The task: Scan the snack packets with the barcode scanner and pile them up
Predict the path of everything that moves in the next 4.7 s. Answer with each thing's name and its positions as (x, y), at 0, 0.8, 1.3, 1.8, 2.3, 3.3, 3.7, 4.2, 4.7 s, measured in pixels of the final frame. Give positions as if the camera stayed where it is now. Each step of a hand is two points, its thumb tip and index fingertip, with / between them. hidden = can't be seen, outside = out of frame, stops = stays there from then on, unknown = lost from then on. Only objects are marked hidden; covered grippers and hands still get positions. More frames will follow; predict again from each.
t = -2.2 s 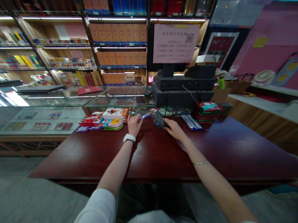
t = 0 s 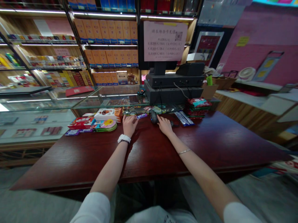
purple snack packet: (142, 116) (144, 117) (146, 117) (133, 112) (103, 121) (85, 135) (84, 134) stops
left hand: (138, 119)/(138, 120) (140, 121)/(141, 121) (141, 120)/(141, 118) (130, 121)/(132, 116) (98, 130)/(99, 124) (78, 143)/(84, 139) (76, 143)/(80, 137) (80, 144)/(83, 135) (79, 143)/(82, 135)
right hand: (158, 122)/(157, 114) (156, 124)/(154, 115) (154, 126)/(149, 119) (137, 127)/(133, 117) (108, 137)/(103, 126) (84, 147)/(87, 137) stops

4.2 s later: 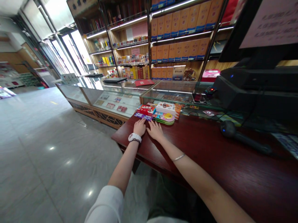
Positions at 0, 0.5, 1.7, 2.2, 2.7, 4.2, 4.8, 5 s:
long blue and white snack packet: (289, 146) (289, 146) (289, 146) (289, 146) (289, 146) outside (233, 125) (220, 120)
left hand: (143, 125)/(146, 119) (144, 125)/(146, 119) (214, 140)/(222, 130) (273, 163)/(284, 156) outside (270, 144)/(289, 133) (223, 124)/(225, 120) (212, 121)/(216, 116)
right hand: (147, 128)/(148, 122) (148, 129)/(149, 122) (224, 140)/(224, 127) (287, 161)/(291, 146) outside outside (261, 126)/(255, 125) (240, 125)/(239, 120)

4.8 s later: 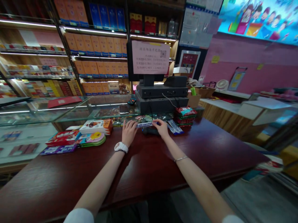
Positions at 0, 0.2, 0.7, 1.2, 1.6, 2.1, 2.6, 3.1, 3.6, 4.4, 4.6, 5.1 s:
long blue and white snack packet: (146, 125) (139, 124) (141, 127) (141, 129) (142, 129) (141, 129) (142, 130) (142, 129) (142, 129) (137, 125) stops
left hand: (137, 127)/(139, 123) (131, 128)/(133, 123) (135, 131)/(136, 125) (135, 131)/(136, 128) (135, 131)/(138, 127) (133, 130)/(137, 127) (137, 132)/(139, 127) (137, 132)/(140, 127) (137, 132)/(141, 128) (129, 129)/(132, 126) stops
right hand: (153, 121)/(152, 122) (146, 124)/(145, 121) (148, 127)/(146, 125) (146, 129)/(145, 127) (149, 128)/(147, 129) (143, 131)/(143, 127) (145, 130)/(144, 128) (144, 130)/(143, 128) (144, 131)/(142, 128) (148, 131)/(147, 122) (150, 137)/(149, 127) (152, 135)/(148, 127)

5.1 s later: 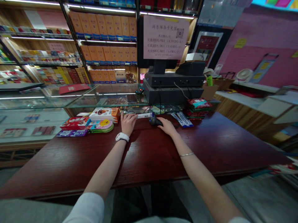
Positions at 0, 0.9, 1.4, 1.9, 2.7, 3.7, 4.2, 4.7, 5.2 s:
black handheld barcode scanner: (157, 121) (155, 116) (148, 121) (147, 123) (154, 119) (155, 121) (157, 123) stops
long blue and white snack packet: (143, 115) (137, 111) (134, 111) (134, 111) (136, 112) (143, 114) (149, 118) stops
left hand: (136, 118)/(138, 116) (130, 116)/(131, 113) (127, 116)/(128, 114) (127, 116)/(128, 114) (128, 116)/(130, 114) (135, 117)/(137, 115) (143, 121)/(146, 117) stops
right hand: (159, 126)/(156, 118) (159, 121)/(155, 113) (155, 125)/(149, 118) (153, 127)/(147, 120) (159, 124)/(154, 116) (156, 122)/(153, 113) (156, 120)/(154, 115) (157, 119)/(154, 118) (154, 120)/(153, 116)

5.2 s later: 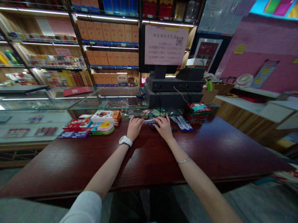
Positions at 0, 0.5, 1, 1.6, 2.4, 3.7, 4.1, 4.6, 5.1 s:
long blue and white snack packet: (149, 121) (148, 123) (145, 124) (116, 137) (90, 147) (99, 136) (101, 136) stops
left hand: (143, 122)/(145, 121) (146, 126)/(146, 122) (140, 126)/(141, 121) (110, 141)/(112, 138) (88, 157)/(92, 148) (96, 145)/(98, 137) (97, 145)/(98, 136) (108, 144)/(110, 133) (145, 140)/(148, 130)
right hand: (154, 123)/(153, 119) (154, 123)/(153, 122) (150, 126)/(148, 123) (127, 140)/(118, 139) (95, 159)/(97, 146) (99, 147)/(104, 137) (102, 146)/(104, 139) (117, 143)/(117, 132) (154, 137)/(154, 125)

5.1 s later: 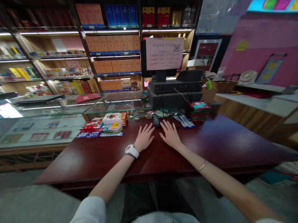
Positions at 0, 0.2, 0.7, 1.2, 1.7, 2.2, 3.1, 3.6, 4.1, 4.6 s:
long blue and white snack packet: (183, 121) (183, 121) (183, 121) (183, 121) (189, 121) (190, 123) (184, 117) (163, 116) (152, 119) (152, 121)
left hand: (152, 136)/(154, 127) (166, 137)/(168, 129) (186, 134)/(186, 127) (187, 128)/(188, 124) (185, 129)/(188, 125) (188, 130)/(192, 127) (182, 122)/(186, 118) (157, 118)/(159, 116) (148, 122)/(150, 118) (149, 123)/(150, 121)
right hand: (160, 133)/(160, 123) (173, 132)/(174, 122) (189, 131)/(190, 124) (189, 128)/(189, 122) (195, 128)/(192, 127) (196, 130)/(195, 128) (191, 120)/(190, 118) (166, 117)/(164, 115) (155, 121)/(154, 118) (156, 122)/(154, 121)

